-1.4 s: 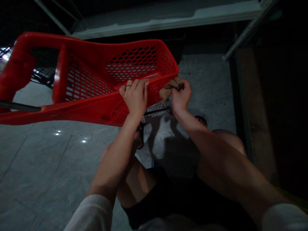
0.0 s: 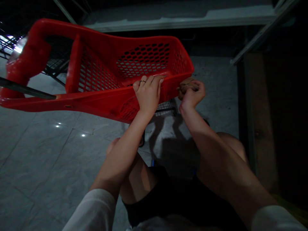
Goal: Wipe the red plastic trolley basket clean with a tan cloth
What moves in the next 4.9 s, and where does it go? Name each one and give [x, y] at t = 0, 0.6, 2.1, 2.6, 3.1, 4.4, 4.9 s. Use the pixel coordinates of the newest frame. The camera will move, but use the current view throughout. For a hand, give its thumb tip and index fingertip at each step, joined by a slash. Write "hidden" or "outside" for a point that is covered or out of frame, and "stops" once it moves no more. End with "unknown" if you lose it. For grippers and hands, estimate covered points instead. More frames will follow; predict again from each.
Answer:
tan cloth: [187, 87] [164, 100] [173, 92] [179, 90] [167, 99] [176, 97] [166, 98]
right hand: [188, 89]/[189, 84] [166, 100]/[163, 95] [174, 94]/[176, 89] [182, 93]/[183, 86] [165, 104]/[166, 100] [182, 91]/[186, 91] [159, 101]/[162, 101]

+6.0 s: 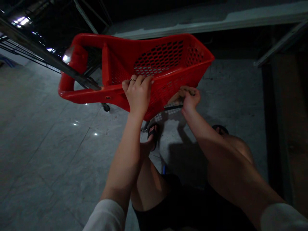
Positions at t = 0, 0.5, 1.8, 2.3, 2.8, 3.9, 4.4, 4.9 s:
red plastic shopping trolley: [142, 74] [160, 66] [173, 61] [187, 61] [203, 63] [190, 65] stops
tan cloth: [182, 94] [179, 103] [215, 67] [217, 77] [251, 80] [216, 99] [204, 107] [191, 115]
left hand: [150, 82]/[154, 79] [177, 79]/[182, 72] [195, 69]/[201, 65] [205, 73]/[214, 62] [223, 84]/[239, 66] [206, 84]/[217, 73] [206, 85]/[218, 73] [207, 84]/[220, 72]
right hand: [188, 90]/[191, 87] [172, 102]/[174, 100] [211, 71]/[215, 66] [222, 78]/[225, 72] [263, 79]/[268, 74] [211, 101]/[215, 98] unknown

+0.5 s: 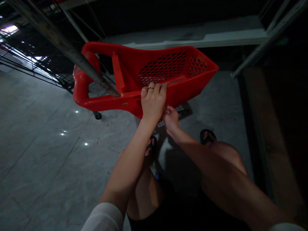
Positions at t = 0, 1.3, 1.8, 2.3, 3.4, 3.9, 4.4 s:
red plastic shopping trolley: [147, 80] [158, 76] [169, 77] [183, 78] [173, 80] stops
tan cloth: [167, 112] [195, 80] [198, 89] [225, 91] [200, 107] [190, 115] [179, 122]
left hand: [162, 91]/[167, 85] [177, 83]/[182, 79] [186, 86]/[192, 78] [201, 96]/[212, 82] [187, 96]/[195, 86] stops
right hand: [161, 111]/[162, 109] [192, 84]/[194, 80] [202, 90]/[204, 84] [234, 91]/[237, 87] [196, 109]/[199, 107] unknown

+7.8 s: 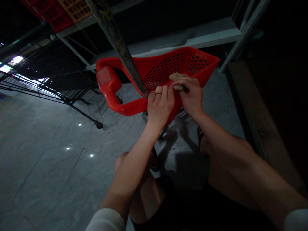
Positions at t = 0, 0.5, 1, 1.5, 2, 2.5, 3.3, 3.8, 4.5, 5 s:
red plastic shopping trolley: [159, 78] [156, 82] [153, 81] [153, 80] [154, 79] [155, 76] [156, 74] [155, 77] [152, 79] [149, 81]
tan cloth: [178, 81] [181, 82] [166, 84] [170, 84] [171, 109] [171, 91] [172, 98] [166, 117] [173, 110] [171, 122]
left hand: [170, 92]/[171, 93] [146, 100]/[136, 96] [150, 94]/[145, 98] [148, 94]/[146, 98] [150, 92]/[147, 98] [155, 93]/[151, 99] [154, 92]/[150, 95] [141, 92]/[139, 97] [141, 95]/[138, 102] [148, 97]/[146, 101]
right hand: [181, 86]/[175, 82] [182, 79]/[180, 75] [169, 95]/[160, 89] [173, 94]/[166, 84] [169, 116]/[164, 113] [168, 101]/[165, 97] [174, 98]/[169, 95] [169, 119]/[166, 118] [170, 120]/[167, 117] [169, 114]/[170, 112]

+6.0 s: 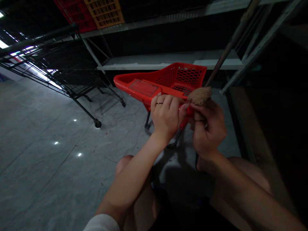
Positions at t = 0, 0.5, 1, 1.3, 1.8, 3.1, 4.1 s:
red plastic shopping trolley: [166, 90] [177, 89] [179, 90] [182, 89] [182, 88] [181, 90] [181, 97]
tan cloth: [199, 99] [212, 97] [225, 95] [205, 96] [217, 89] [242, 98] [194, 112]
left hand: [189, 102]/[181, 104] [201, 107]/[204, 90] [222, 112]/[234, 96] [189, 103]/[193, 93] [212, 103]/[216, 91] [245, 110]/[243, 92] [171, 100]/[165, 91]
right hand: [196, 114]/[190, 104] [223, 117]/[229, 80] [239, 101]/[241, 95] [246, 97]/[244, 95] [225, 107]/[222, 105] [226, 107]/[230, 97] [198, 110]/[189, 90]

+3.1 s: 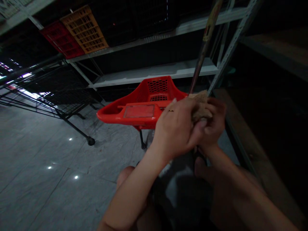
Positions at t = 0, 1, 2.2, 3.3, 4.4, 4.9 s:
red plastic shopping trolley: [154, 105] [152, 112] [180, 128] [181, 135] [184, 129] [195, 145]
tan cloth: [201, 108] [164, 125] [196, 140] [198, 154] [156, 149] [168, 157]
left hand: [201, 120]/[198, 104] [144, 116]/[140, 107] [182, 154]/[189, 126] [189, 169]/[197, 147] [164, 148]/[162, 149] [172, 162]/[169, 162]
right hand: [194, 116]/[196, 106] [167, 123]/[155, 106] [213, 125]/[209, 127] [211, 124]/[203, 122] [216, 121]/[203, 117] [233, 128]/[216, 123]

